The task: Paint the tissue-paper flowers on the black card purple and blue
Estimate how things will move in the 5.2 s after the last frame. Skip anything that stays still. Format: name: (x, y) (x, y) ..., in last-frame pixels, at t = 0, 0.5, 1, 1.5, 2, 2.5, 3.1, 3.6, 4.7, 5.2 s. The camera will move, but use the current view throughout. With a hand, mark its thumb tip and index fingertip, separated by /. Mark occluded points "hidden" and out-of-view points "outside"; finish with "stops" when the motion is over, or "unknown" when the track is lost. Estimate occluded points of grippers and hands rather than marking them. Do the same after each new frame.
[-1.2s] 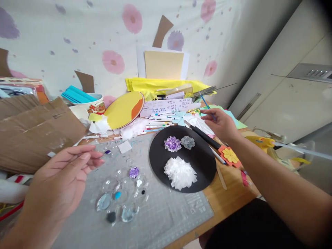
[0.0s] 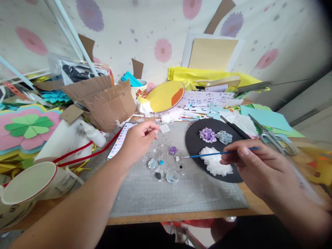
thin blue paintbrush: (220, 153) (255, 143) (223, 159) (196, 171) (194, 185) (221, 157) (197, 154) (198, 154) (197, 155) (195, 157)
clear plastic paint palette: (165, 163) (165, 163) (165, 163) (165, 163) (165, 163) (171, 162) (171, 163) (173, 164) stops
left hand: (158, 132)/(160, 131) (136, 114)/(135, 116) (126, 110)/(126, 116) (132, 143)/(130, 151) (145, 173)/(148, 157) (153, 172)/(160, 153) (154, 170)/(163, 154) (154, 168)/(161, 158) stops
right hand: (239, 148)/(230, 149) (273, 136)/(269, 140) unknown

